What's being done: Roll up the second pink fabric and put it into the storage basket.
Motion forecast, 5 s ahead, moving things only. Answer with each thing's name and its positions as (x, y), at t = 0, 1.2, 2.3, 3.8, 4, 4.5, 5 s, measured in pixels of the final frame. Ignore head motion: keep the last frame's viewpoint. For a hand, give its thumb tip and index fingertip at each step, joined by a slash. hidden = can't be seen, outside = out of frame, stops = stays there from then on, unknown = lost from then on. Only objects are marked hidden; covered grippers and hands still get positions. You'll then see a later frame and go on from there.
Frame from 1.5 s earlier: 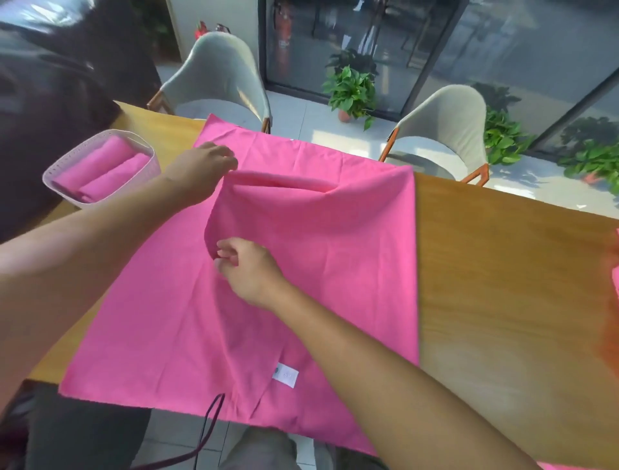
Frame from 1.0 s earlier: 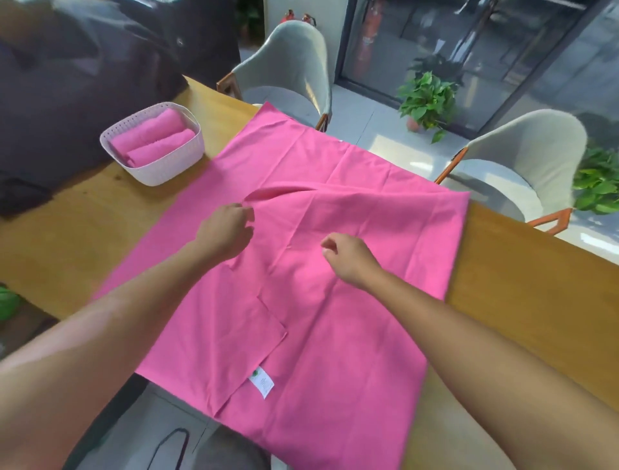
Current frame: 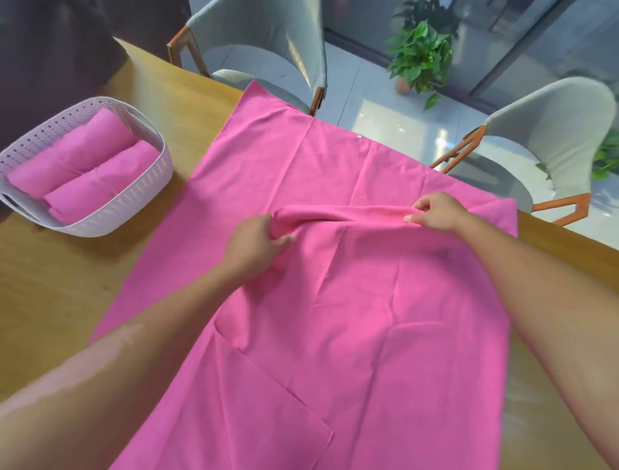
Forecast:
large pink fabric: (324, 300) (297, 271) (273, 255) (291, 365) (290, 365) (294, 380) (278, 398)
left hand: (290, 236)/(270, 236) (173, 183)/(160, 191) (179, 213)/(165, 222) (236, 426)/(220, 421) (231, 405)/(223, 404) outside outside
right hand: (404, 221)/(414, 221) (315, 55)/(308, 47) (264, 100)/(262, 82) (270, 469)/(253, 427) outside/(262, 437) outside/(277, 444) outside

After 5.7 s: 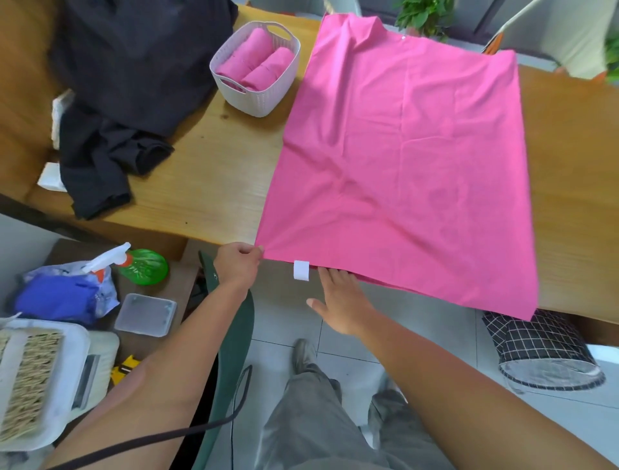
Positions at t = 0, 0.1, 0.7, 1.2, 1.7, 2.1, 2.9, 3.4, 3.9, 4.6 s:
large pink fabric: (401, 160) (401, 159) (406, 159) (411, 157) (418, 156) (416, 154) (411, 157) (406, 160) (407, 157) (412, 152)
left hand: (261, 247)/(262, 256) (260, 247)/(261, 257) (258, 250)/(250, 253) (390, 251)/(383, 220) (393, 252)/(386, 221) (386, 248)/(379, 219) (368, 232)/(367, 205) (368, 235)/(359, 190) (370, 210)/(352, 184) (374, 214)/(360, 160)
right hand: (309, 298)/(320, 264) (319, 291)/(336, 270) (416, 289)/(422, 282) (437, 295)/(436, 290) (482, 306)/(480, 304) (476, 313)/(475, 307) (480, 258)/(480, 241) (494, 235)/(512, 223) (483, 218)/(497, 204) (472, 185)/(487, 170)

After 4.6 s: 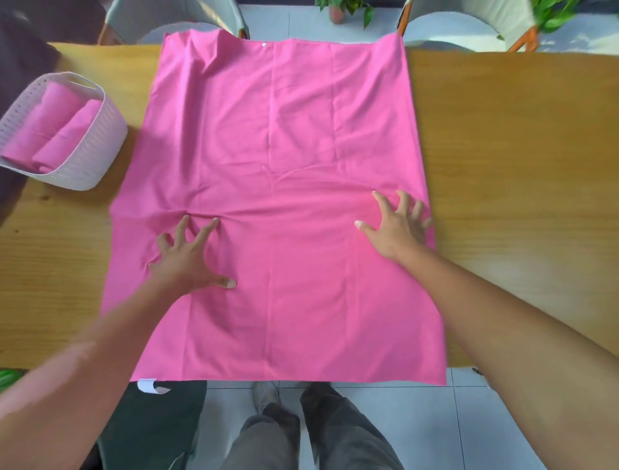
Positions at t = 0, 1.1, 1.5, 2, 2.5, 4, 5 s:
large pink fabric: (276, 199) (276, 201) (275, 200) (271, 192) (272, 190) (283, 176) (287, 187)
left hand: (236, 288)/(215, 220) (238, 287)/(206, 218) (200, 202)/(195, 187) (201, 219)/(180, 187) (179, 168)/(180, 154) (209, 77)/(204, 58) (242, 100)/(232, 83)
right hand: (358, 222)/(377, 197) (324, 189)/(343, 159) (286, 188)/(287, 161) (239, 158)/(239, 140) (261, 130)/(269, 114) (369, 68)/(386, 65) (375, 125)/(398, 107)

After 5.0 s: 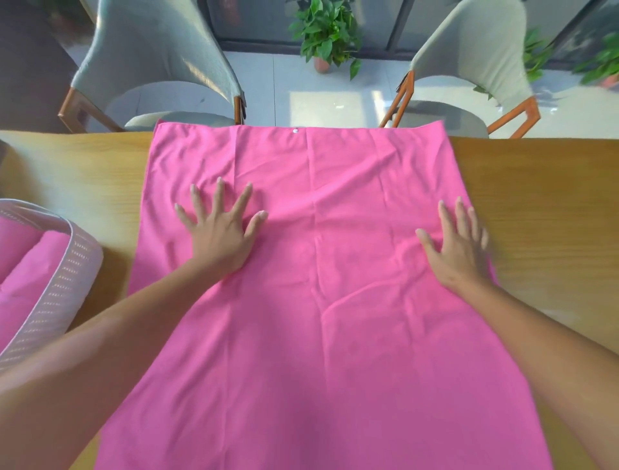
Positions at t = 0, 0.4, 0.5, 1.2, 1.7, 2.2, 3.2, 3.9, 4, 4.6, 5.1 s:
large pink fabric: (319, 315) (318, 295) (316, 294) (344, 325) (381, 352) (379, 357) (377, 398) (226, 395) (221, 388) (231, 376) (244, 350)
left hand: (261, 213)/(244, 185) (315, 229)/(300, 181) (314, 228)/(297, 179) (395, 348)/(369, 312) (525, 403)/(495, 396) (533, 320)/(520, 312) (431, 354)/(412, 306) (152, 350)/(138, 310) (138, 349)/(130, 317) (152, 361)/(151, 346) (154, 356)/(153, 335)
right hand: (421, 233)/(442, 207) (408, 170)/(425, 148) (416, 168)/(436, 150) (453, 250)/(466, 221) (506, 246)/(508, 229) (497, 269)/(507, 275) (410, 247)/(428, 251) (157, 251)/(161, 250) (146, 258)/(149, 259) (184, 273)/(181, 259) (243, 204)/(242, 197)

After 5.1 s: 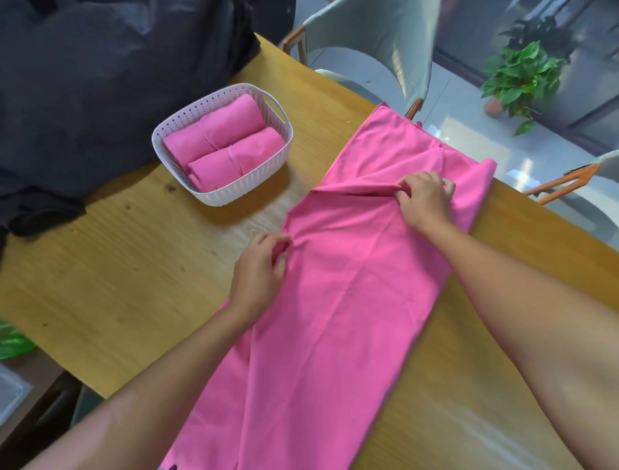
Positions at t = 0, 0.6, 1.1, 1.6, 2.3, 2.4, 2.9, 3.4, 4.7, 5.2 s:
large pink fabric: (334, 296) (341, 296) (343, 287) (352, 278) (368, 260) (368, 258) (359, 257) (365, 263) (336, 315) (327, 359)
left hand: (283, 255)/(290, 241) (285, 264)/(290, 243) (281, 264)/(282, 242) (294, 264)/(285, 250) (356, 233)/(347, 196) (357, 235)/(347, 197) (370, 172)/(363, 149) (394, 165)/(396, 138) (268, 380)/(268, 338) (223, 438)/(240, 425)
right hand: (397, 190)/(398, 185) (409, 137)/(404, 136) (382, 132)/(386, 128) (362, 131)/(377, 120) (389, 111)/(392, 116) (388, 108)/(389, 110) (415, 113)/(415, 103) (453, 174)/(471, 156) (311, 442)/(334, 391) outside

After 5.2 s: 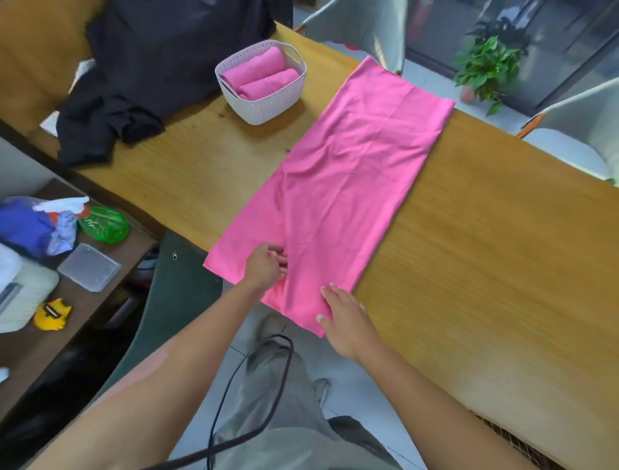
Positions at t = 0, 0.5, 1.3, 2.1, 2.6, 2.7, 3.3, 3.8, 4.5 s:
large pink fabric: (339, 194) (334, 177) (329, 175) (328, 178) (333, 179) (334, 180) (344, 178) (350, 170) (374, 196)
left hand: (271, 258)/(282, 255) (290, 252)/(302, 252) (312, 221)/(313, 218) (236, 245)/(223, 243) (233, 247)/(230, 238) (251, 246)/(251, 242) (372, 241)/(353, 231) (388, 223)/(388, 219) (396, 201)/(398, 204)
right hand: (319, 311)/(325, 282) (292, 274)/(320, 248) (343, 266)/(331, 255) (287, 280)/(316, 251) (304, 271)/(329, 251) (318, 266)/(338, 251) (394, 196)/(400, 185) (404, 183)/(414, 177) (429, 183)/(420, 178)

